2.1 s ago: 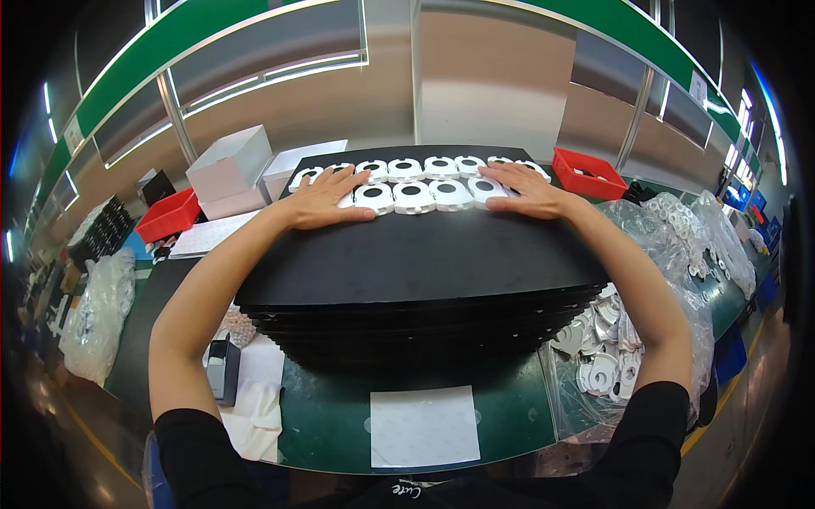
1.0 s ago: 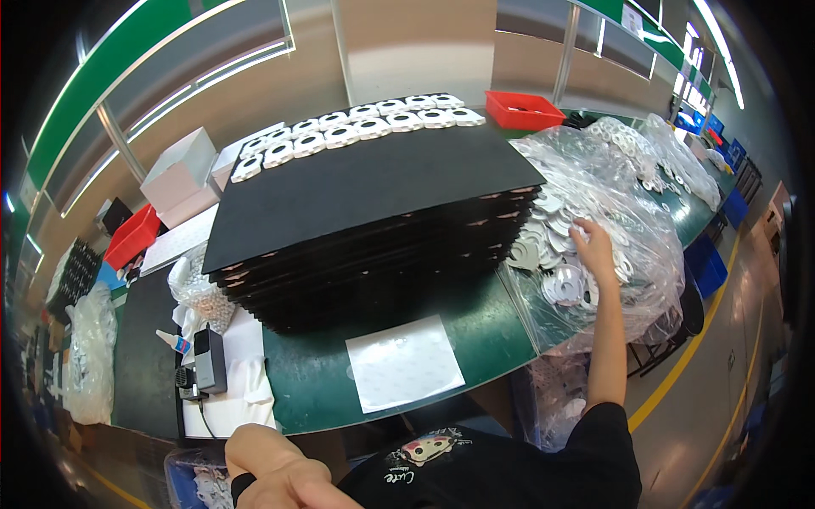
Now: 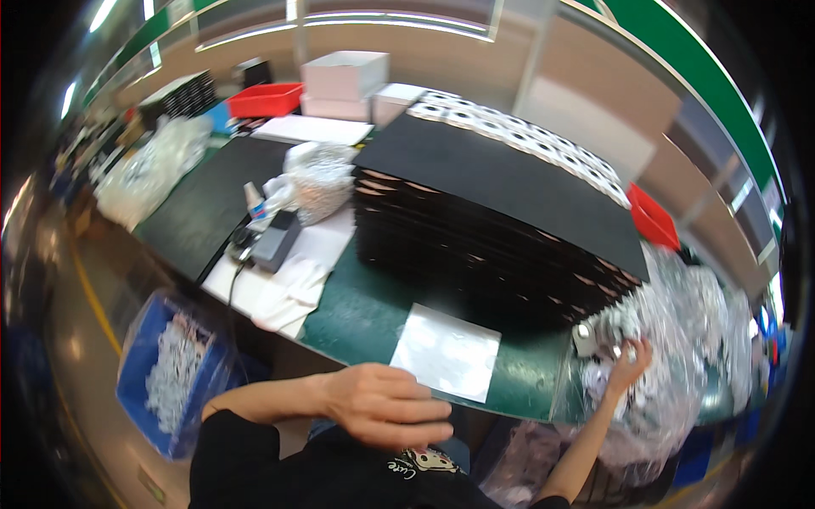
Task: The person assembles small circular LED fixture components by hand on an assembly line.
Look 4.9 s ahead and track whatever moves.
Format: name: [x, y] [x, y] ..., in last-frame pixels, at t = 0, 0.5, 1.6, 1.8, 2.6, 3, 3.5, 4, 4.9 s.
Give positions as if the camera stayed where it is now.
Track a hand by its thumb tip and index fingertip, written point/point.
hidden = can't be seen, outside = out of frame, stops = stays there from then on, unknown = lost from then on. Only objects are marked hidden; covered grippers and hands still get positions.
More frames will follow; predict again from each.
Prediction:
white plastic plate with round hole: hidden hidden [539, 344] [531, 345] [534, 357] [542, 355] [562, 360] [562, 355] [480, 318]
handful of small white caps: hidden hidden hidden hidden hidden [306, 138] [351, 282] [462, 306] [437, 302]
left hand: [424, 435]/[445, 425] [353, 305]/[362, 290] [311, 159]/[318, 154] [333, 166]/[330, 160] [342, 153]/[333, 155] [292, 136]/[305, 128] [351, 263]/[365, 250] [487, 291]/[490, 292] [459, 280]/[469, 280]
right hand: [630, 344]/[633, 341] [593, 355]/[598, 351] [536, 365]/[540, 362] [530, 367]/[540, 369] [525, 365]/[549, 348] [536, 360]/[554, 345] [569, 359]/[569, 352] [574, 362]/[573, 362] [486, 333]/[483, 330]

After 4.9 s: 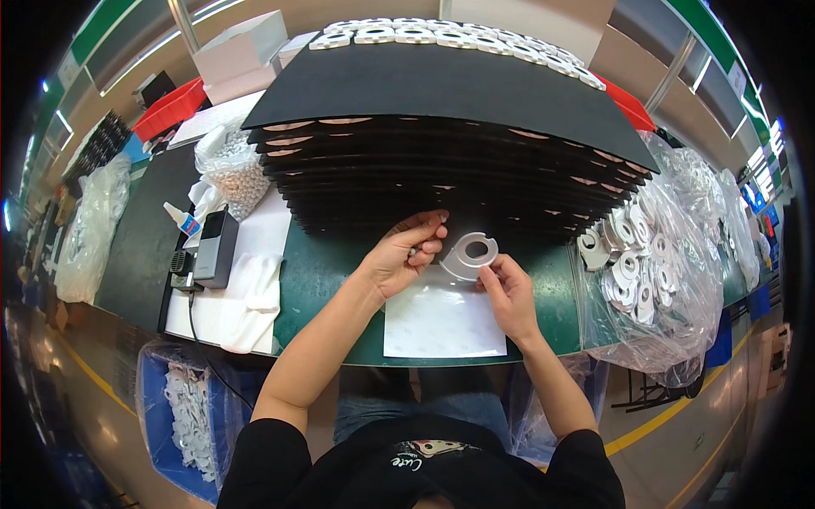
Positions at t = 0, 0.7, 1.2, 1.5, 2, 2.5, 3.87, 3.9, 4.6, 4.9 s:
white plastic plate with round hole: [470, 256] [497, 237] [480, 209] [475, 212] outside [323, 60] stops
white plastic plate with round hole: [592, 248] [592, 248] [592, 248] [592, 248] hidden hidden [592, 256] [589, 253] [452, 280] [500, 224]
handful of small white caps: [414, 253] [418, 253] [421, 259] [424, 255] [429, 249] [433, 252] [425, 258] [426, 258] [419, 251] [420, 259]
left hand: [432, 219]/[443, 216] [435, 222]/[444, 217] [444, 234]/[450, 225] [445, 238]/[450, 235] [429, 229]/[453, 225] [439, 220]/[449, 232] [444, 229]/[454, 226] [443, 229]/[453, 227] [433, 220]/[443, 218] [439, 225]/[449, 220]
right hand: [483, 271]/[478, 268] [505, 252]/[499, 252] [490, 224]/[483, 223] [482, 230]/[477, 230] outside [344, 42]/[358, 44] [600, 272]/[608, 257] [600, 273]/[606, 259] [472, 287]/[475, 280] [501, 244]/[500, 244]

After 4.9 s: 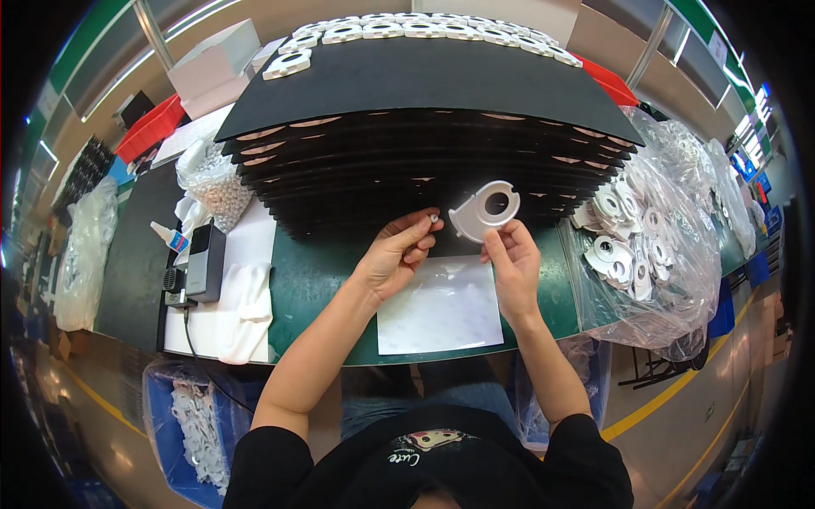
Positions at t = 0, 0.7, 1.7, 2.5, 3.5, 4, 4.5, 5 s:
white plastic plate with round hole: [484, 211] [460, 200] [329, 55] stops
white plastic plate with round hole: hidden hidden hidden [602, 211] [485, 253] [441, 270] [470, 197] [464, 203]
left hand: [424, 218]/[433, 212] [427, 224]/[431, 231] [429, 218]/[445, 223] [427, 226]/[435, 223] [429, 225]/[434, 219] [419, 216]/[426, 208] [431, 225]/[439, 218] [432, 227]/[439, 229]
right hand: [488, 231]/[488, 232] [463, 225]/[466, 226] [368, 26]/[377, 32] [602, 202]/[614, 191] [498, 269]/[506, 248] [461, 273]/[463, 264] [480, 212]/[480, 204] [472, 219]/[473, 209]

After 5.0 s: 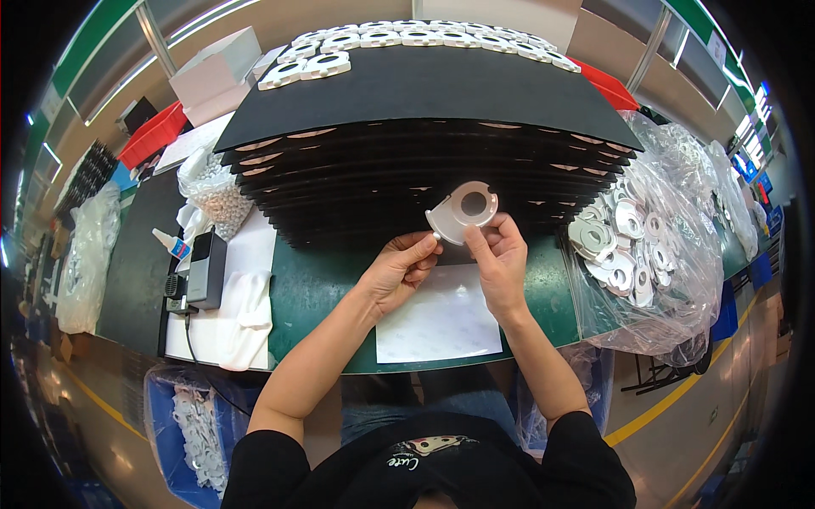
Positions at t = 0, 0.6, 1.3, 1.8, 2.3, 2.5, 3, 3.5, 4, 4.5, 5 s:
white plastic plate with round hole: [462, 213] [394, 52] [378, 59] stops
white plastic plate with round hole: hidden hidden [589, 235] [592, 240] [469, 270] [458, 264] [444, 279] [468, 214] [471, 218] [445, 50] [430, 57]
left hand: [431, 237]/[438, 238] [422, 236]/[437, 230] [429, 236]/[434, 228] [429, 234]/[437, 229] [423, 232]/[431, 228] [423, 228]/[430, 220] [418, 226]/[429, 220] [428, 236]/[439, 231] [433, 236]/[444, 239] [428, 241]/[443, 230] [418, 226]/[432, 232]
right hand: [470, 228]/[472, 219] [404, 24]/[416, 21] [669, 175]/[670, 166] [592, 241]/[601, 224] [481, 281]/[479, 273] [470, 274]/[467, 271] [462, 280]/[466, 273] [481, 222]/[474, 220] [481, 228]/[486, 218] [445, 29]/[456, 35] [560, 35]/[562, 26]

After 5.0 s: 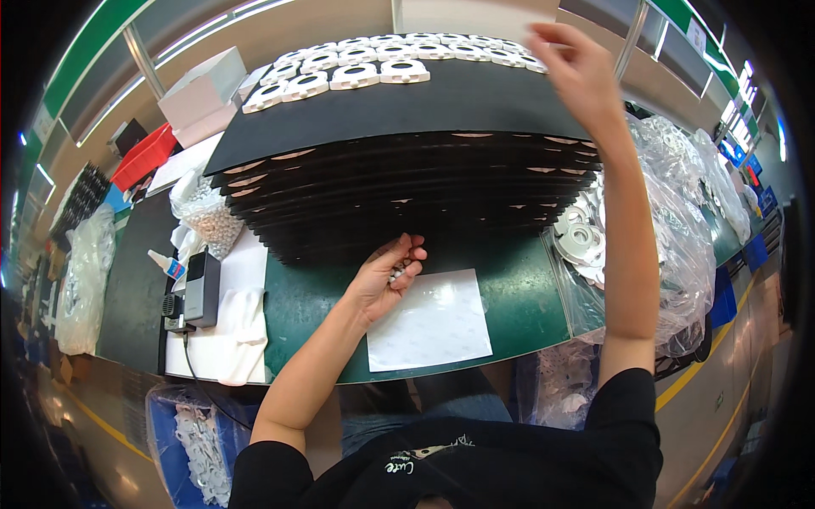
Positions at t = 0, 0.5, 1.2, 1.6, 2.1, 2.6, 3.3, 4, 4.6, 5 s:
white plastic plate with round hole: [577, 238] [580, 244] [441, 268] [428, 286] [449, 218] [443, 223] [456, 67] stops
white plastic plate with round hole: hidden hidden hidden hidden hidden hidden hidden hidden [590, 246] [477, 258]
left hand: [405, 237]/[419, 242] [413, 245]/[419, 235] [408, 238]/[416, 232] [407, 236]/[414, 229] [415, 244]/[421, 236] [417, 251]/[421, 253] [412, 250]/[424, 241] [402, 232]/[406, 256] [419, 249]/[424, 238] [419, 245]/[427, 243]
right hand: [532, 40]/[535, 30] [577, 246]/[604, 232] [455, 281]/[454, 274] [450, 290]/[448, 279] [460, 230]/[456, 222] [452, 238]/[449, 234] [464, 52]/[472, 57] [585, 227]/[600, 231] [591, 264]/[599, 261] [495, 267]/[491, 264]

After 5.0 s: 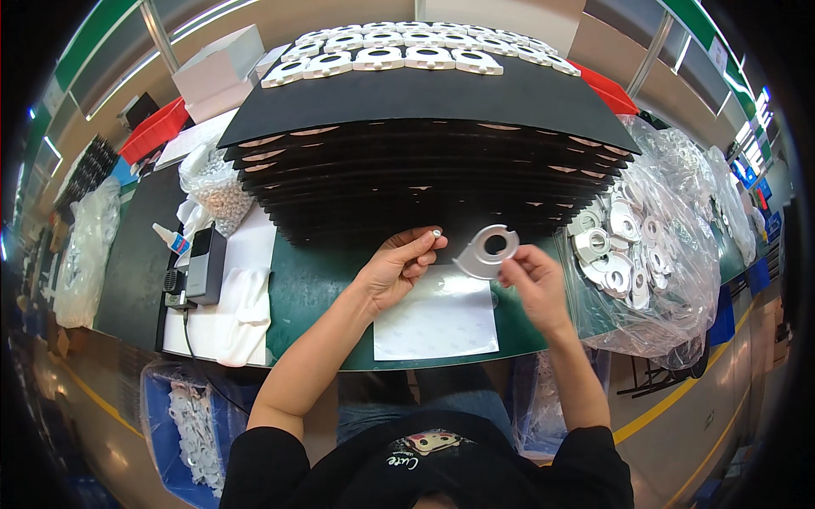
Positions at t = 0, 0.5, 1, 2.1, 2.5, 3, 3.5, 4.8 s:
white plastic plate with round hole: [486, 252] [442, 275] [475, 219] [541, 54] [517, 70] stops
white plastic plate with round hole: [590, 244] [590, 244] [590, 244] [590, 244] [590, 244] [587, 246] [555, 239] [462, 214]
left hand: [429, 235]/[438, 233] [418, 228]/[423, 224] [432, 240]/[436, 231] [420, 234]/[441, 233] [420, 228]/[428, 241] [422, 236]/[428, 228] [425, 231]/[434, 224] [427, 239]/[433, 236]
right hand: [505, 262]/[501, 259] [464, 281]/[466, 274] [489, 232]/[484, 231] [557, 41]/[559, 37] [593, 65]/[592, 66] [579, 245]/[607, 254] [566, 254]/[567, 245] [471, 228]/[469, 222]

